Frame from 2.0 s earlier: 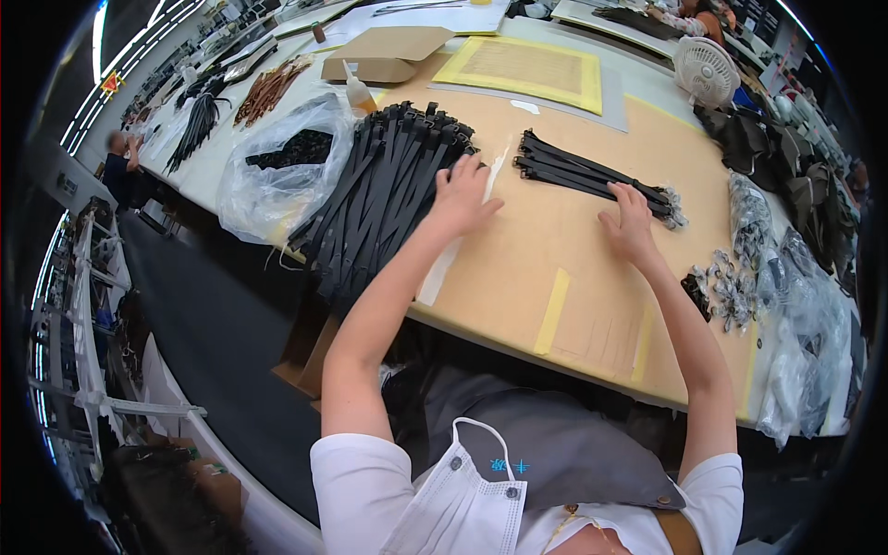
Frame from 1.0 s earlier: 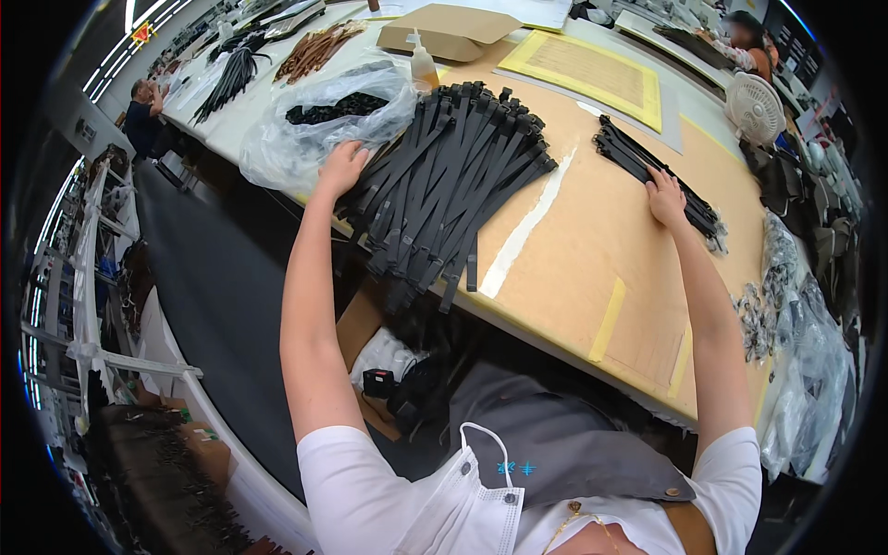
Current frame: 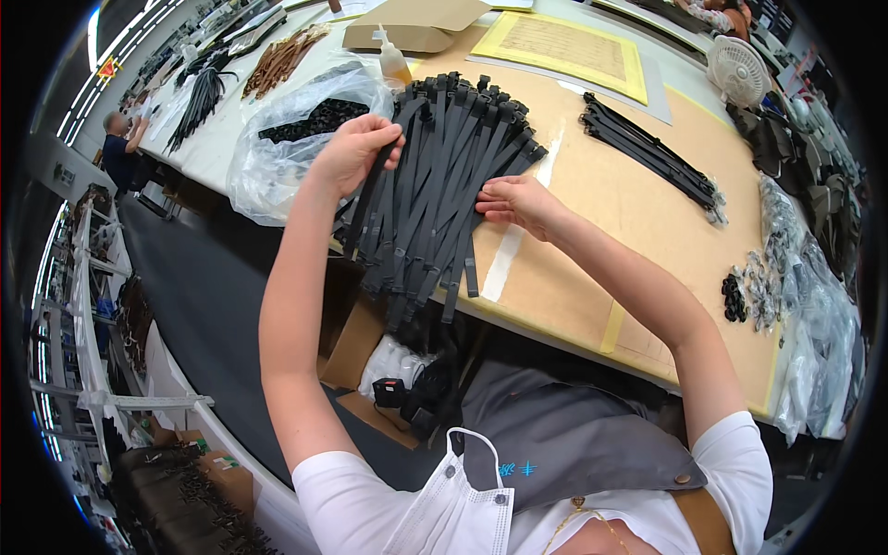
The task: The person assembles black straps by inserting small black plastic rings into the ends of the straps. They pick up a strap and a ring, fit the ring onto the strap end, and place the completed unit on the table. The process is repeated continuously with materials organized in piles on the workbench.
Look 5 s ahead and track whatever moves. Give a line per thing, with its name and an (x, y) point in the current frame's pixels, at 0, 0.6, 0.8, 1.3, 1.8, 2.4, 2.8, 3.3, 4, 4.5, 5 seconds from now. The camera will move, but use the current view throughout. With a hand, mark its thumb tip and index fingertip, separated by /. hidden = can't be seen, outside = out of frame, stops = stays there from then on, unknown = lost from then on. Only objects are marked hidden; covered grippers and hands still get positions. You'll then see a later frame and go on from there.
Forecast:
bundle of black straps: (455, 187) (447, 190) (449, 190) (460, 193) (474, 201) (486, 211) (500, 218) (503, 217) (509, 219) (513, 219) (579, 223)
left hand: (398, 126)/(393, 133) (425, 164)/(422, 165) (441, 171)/(431, 176) (463, 187)/(447, 189) (473, 180)/(470, 186) (478, 186)/(462, 197) (451, 211)/(437, 206) (478, 222)/(466, 218) (484, 238)/(481, 223) (491, 247)/(488, 227) (586, 270)/(574, 243)
right hand: (483, 185)/(482, 191) (488, 208)/(487, 219) (466, 203)/(470, 213) (466, 197)/(468, 206) (471, 193)/(468, 203) (475, 215)/(475, 220) (501, 218)/(499, 216) (500, 218)/(500, 214) (499, 212)/(498, 212) (498, 216)/(497, 224) (587, 230)/(581, 231)

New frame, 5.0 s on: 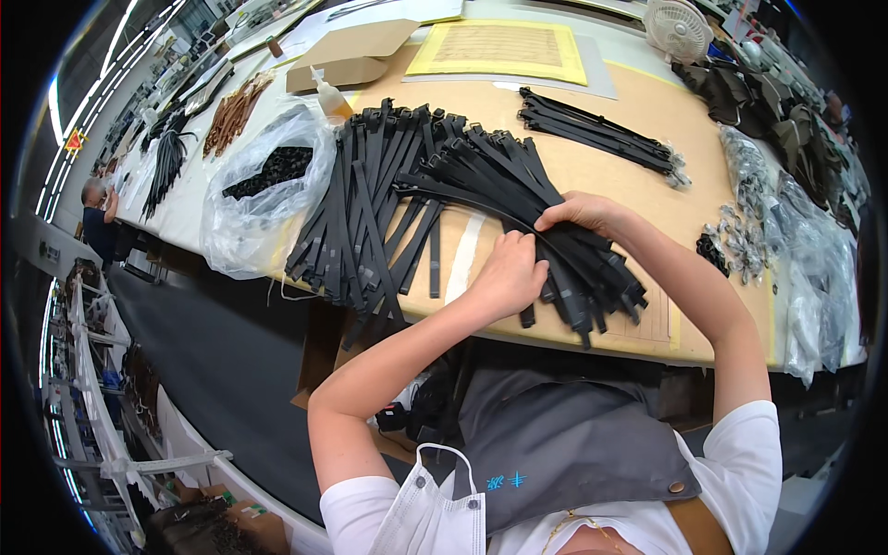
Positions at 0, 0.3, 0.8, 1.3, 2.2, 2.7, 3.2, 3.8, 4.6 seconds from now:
bundle of black straps: (534, 219) (552, 208) (539, 197) (578, 178) (595, 237) (597, 229) (598, 227) (597, 222) (611, 220)
pile of black buckled straps: (361, 211) (361, 211) (368, 202) (371, 191) (378, 188) stops
small black ring: hidden hidden hidden hidden hidden hidden hidden (705, 262) (705, 283)
small pile of black rings: (710, 251) (710, 251) (710, 251) (710, 251) (710, 251) (706, 273) (717, 260) (720, 261) (728, 264)
left hand: (546, 265)/(531, 241) (551, 259)/(549, 233) (458, 248)/(469, 219) (430, 234)/(436, 205) (596, 268)/(606, 205) (589, 261)/(598, 200) (595, 264)/(601, 202) (601, 260)/(606, 203) (656, 262)/(660, 259)
right hand: (541, 225)/(538, 227) (567, 213)/(571, 193) (526, 217)/(536, 169) (590, 201)/(576, 159) (644, 232)/(639, 217) (695, 273)/(699, 263) (709, 262)/(714, 257) (705, 266)/(711, 261) (713, 287)/(703, 271)

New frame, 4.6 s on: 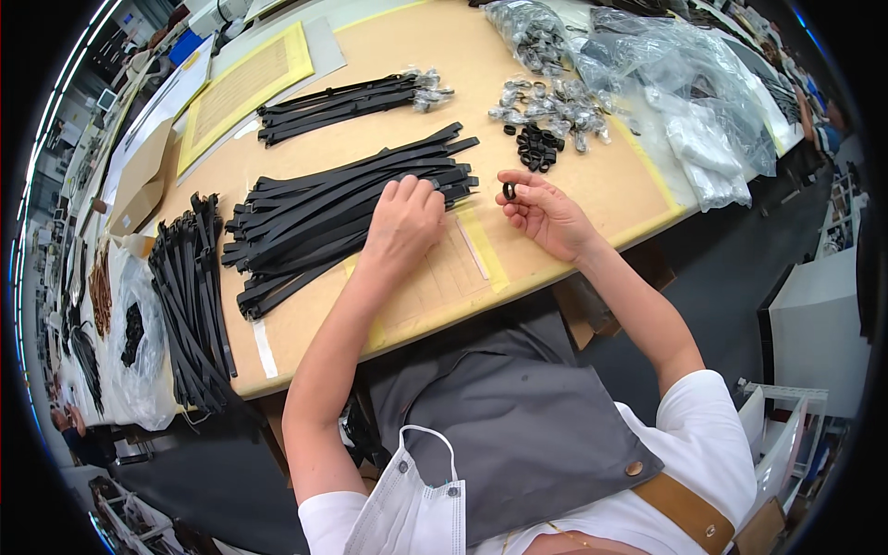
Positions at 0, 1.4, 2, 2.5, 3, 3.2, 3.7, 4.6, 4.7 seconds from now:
single black strap: (354, 250) (376, 262) (376, 263) (375, 262) (375, 262) (374, 263) stops
small black ring: (509, 190) (494, 228) (495, 227) (493, 228) (487, 232) stops
left hand: (435, 206)/(435, 202) (447, 249)/(452, 225) (448, 251)/(455, 229) (444, 252)/(452, 230) (444, 253)/(448, 231) stops
right hand: (522, 188)/(501, 178) (504, 220)/(492, 214) (500, 232)/(487, 210) (495, 235)/(485, 211) (496, 232)/(492, 220) (498, 233)/(493, 223) (494, 237)/(484, 228) (493, 228)/(477, 223) (494, 228)/(477, 222)

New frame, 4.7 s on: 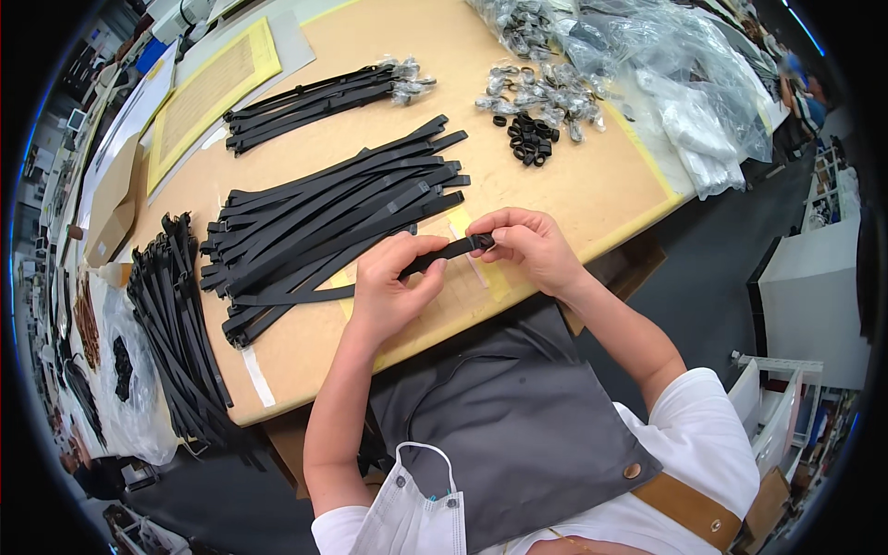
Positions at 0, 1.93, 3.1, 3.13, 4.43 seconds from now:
bunch of wrapped metal clasps: (527, 33) (527, 33) (527, 33) (527, 33) (512, 45)
right hand: (491, 232)/(472, 225) (588, 63)/(590, 51) (584, 93)/(584, 82) (593, 94)/(592, 85) (506, 65)/(511, 43)

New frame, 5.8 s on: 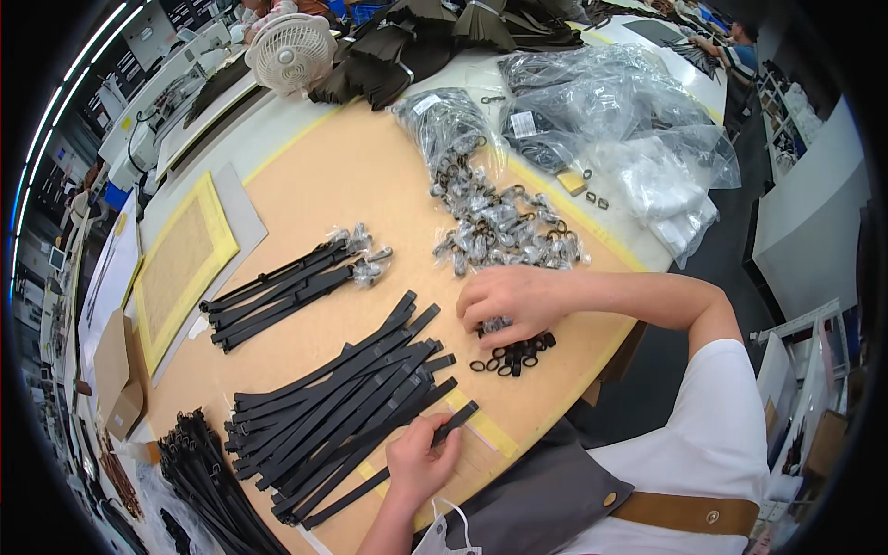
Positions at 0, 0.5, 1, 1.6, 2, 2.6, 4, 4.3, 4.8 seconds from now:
single black strap: (393, 469) (391, 468) (392, 469) (390, 471) (391, 470) (390, 454) (383, 448) (378, 479) (382, 475)
bunch of wrapped metal clasps: (493, 322) (503, 306) stops
dark metal snap hook: (491, 100) (489, 101) (460, 52) hidden hidden hidden hidden hidden hidden
left hand: (457, 432)/(447, 421) (461, 432)/(450, 417) (463, 438)/(450, 426) (451, 421)/(441, 410) (459, 412)/(446, 402) (467, 408)/(454, 397) (465, 418)/(450, 404) (453, 430)/(442, 421) (441, 432)/(431, 417)
right hand: (483, 333)/(483, 322) (500, 97)/(493, 92) (469, 52)/(462, 43) (501, 331)/(493, 316) (488, 339)/(487, 336) (412, 392)/(369, 363) (456, 388)/(438, 377) (451, 413)/(444, 404) (493, 282)/(490, 274)

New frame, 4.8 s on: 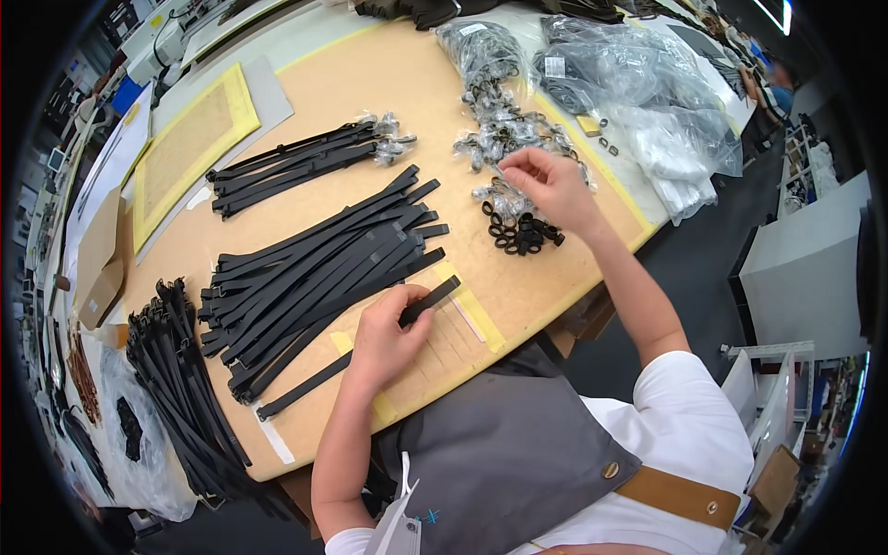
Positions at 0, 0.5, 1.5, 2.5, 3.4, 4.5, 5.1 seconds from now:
handful of black rings: hidden hidden hidden hidden hidden (592, 100) (635, 107)
right hand: (508, 174)/(505, 169) (529, 231)/(532, 183) (624, 99)/(624, 98) (610, 51)/(589, 37) (546, 84)/(553, 63) (572, 66)/(570, 77) (634, 71)/(624, 82)

